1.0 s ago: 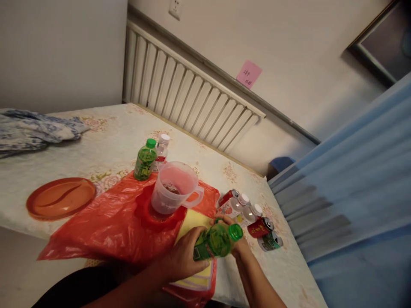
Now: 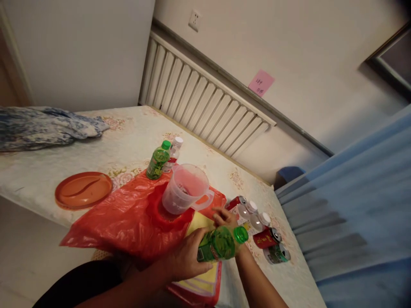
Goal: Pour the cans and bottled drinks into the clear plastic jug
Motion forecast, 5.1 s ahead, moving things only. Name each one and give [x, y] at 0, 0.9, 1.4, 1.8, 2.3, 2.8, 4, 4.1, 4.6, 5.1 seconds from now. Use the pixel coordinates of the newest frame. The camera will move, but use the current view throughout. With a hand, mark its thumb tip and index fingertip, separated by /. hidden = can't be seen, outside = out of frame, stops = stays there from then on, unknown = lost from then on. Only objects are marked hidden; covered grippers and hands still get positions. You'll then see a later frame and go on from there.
green tea bottle: [219, 245] [214, 246] [215, 236] [222, 229] [221, 232] [220, 234] [220, 237] stops
clear plastic jug: [185, 190] [187, 180] [253, 178] [302, 233] [296, 259] [289, 259] stops
left hand: [207, 265]/[212, 232] [199, 271]/[205, 236] [204, 258]/[209, 229] [213, 248]/[217, 222] [210, 249]/[218, 223] [207, 250]/[216, 225] stops
right hand: [211, 209]/[208, 206] [210, 178]/[214, 190] [301, 169]/[306, 191] [359, 218]/[371, 245] [341, 245]/[345, 265] [327, 244]/[339, 264] [322, 242]/[335, 260] [322, 242]/[334, 258] [321, 240]/[335, 257] [319, 238]/[334, 255]

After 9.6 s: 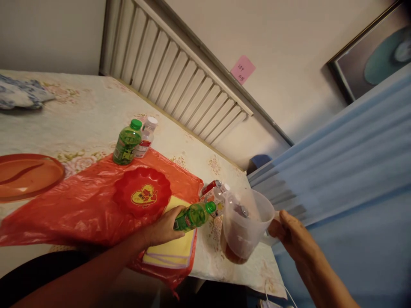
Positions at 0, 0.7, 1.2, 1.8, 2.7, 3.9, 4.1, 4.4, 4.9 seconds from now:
green tea bottle: [193, 216] [187, 228] [185, 231] [187, 224] [189, 211] [193, 213] stops
green bottle cap: hidden [182, 214] [182, 214] hidden hidden [208, 202] stops
clear plastic jug: [247, 226] [207, 177] [159, 171] [155, 173] stops
left hand: [181, 232]/[189, 211] [172, 247]/[184, 220] [170, 253]/[182, 221] [173, 243]/[183, 217] [179, 227]/[186, 207] stops
right hand: [279, 209]/[284, 231] [236, 175]/[237, 188] [191, 170]/[191, 182] [193, 192]/[193, 190] [191, 215]/[192, 212] [213, 203]/[205, 197] [212, 203]/[204, 198] [213, 203]/[204, 198] [214, 202]/[207, 196]

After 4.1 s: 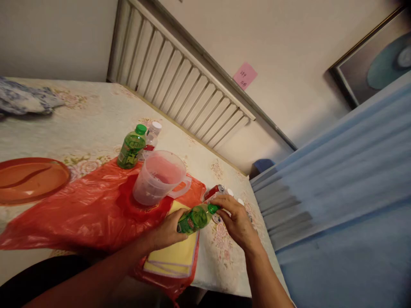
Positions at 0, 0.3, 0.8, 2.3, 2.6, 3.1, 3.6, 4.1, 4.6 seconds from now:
right hand: [216, 209]/[208, 204] [217, 209]/[208, 204] [218, 208]/[211, 202] [216, 209]/[209, 205] [215, 209]/[208, 203] [214, 209]/[210, 203] [212, 209]/[210, 205] [213, 211]/[213, 196] [197, 231]/[200, 216]

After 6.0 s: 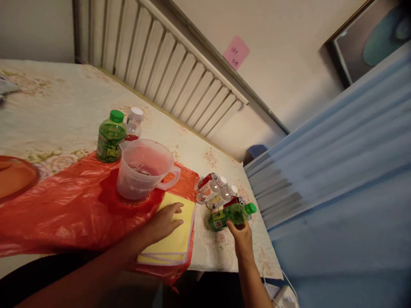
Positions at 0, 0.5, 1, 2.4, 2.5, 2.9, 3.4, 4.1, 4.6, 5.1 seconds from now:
green tea bottle: [230, 216] [233, 215] [235, 212] [233, 205] stops
green bottle cap: [250, 208] [252, 207] [253, 204] [249, 197] stops
left hand: [180, 220]/[183, 206] [179, 218]/[183, 206] [176, 217]/[179, 217] [175, 217]/[176, 217] [175, 217]/[176, 217] [175, 217]/[176, 217] [175, 217]/[176, 217] [175, 217]/[176, 217] [175, 217]/[176, 217] [171, 221]/[175, 221]
right hand: [228, 219]/[232, 213] [233, 216]/[237, 211] [233, 214]/[236, 208] [226, 216]/[229, 210] [226, 216]/[229, 210] [226, 215]/[229, 210] [226, 215]/[229, 210] [226, 215]/[229, 210] [225, 216]/[229, 210] [228, 226]/[227, 221]

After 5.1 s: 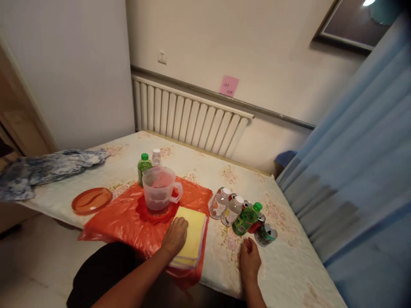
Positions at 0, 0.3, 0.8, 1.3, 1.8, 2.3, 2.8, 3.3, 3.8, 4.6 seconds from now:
green tea bottle: [145, 170] [145, 170] [145, 170] [143, 169] [128, 174] [138, 212] [180, 225] [180, 225] [181, 224] [181, 228]
left hand: [184, 229]/[188, 230] [173, 236]/[179, 236] [136, 185]/[123, 177] [152, 172]/[140, 167] [137, 175]/[127, 173] [145, 214]/[137, 203] [182, 232]/[176, 216] [183, 233]/[175, 216] [184, 236]/[176, 221] [184, 238]/[177, 222]
right hand: [244, 242]/[247, 238] [242, 248]/[244, 244] [240, 247]/[242, 243] [238, 247]/[242, 243] [240, 246]/[241, 243] [241, 247]/[241, 242] [242, 246]/[241, 242] [242, 247]/[241, 242] [242, 247]/[241, 242] [181, 216]/[185, 208]

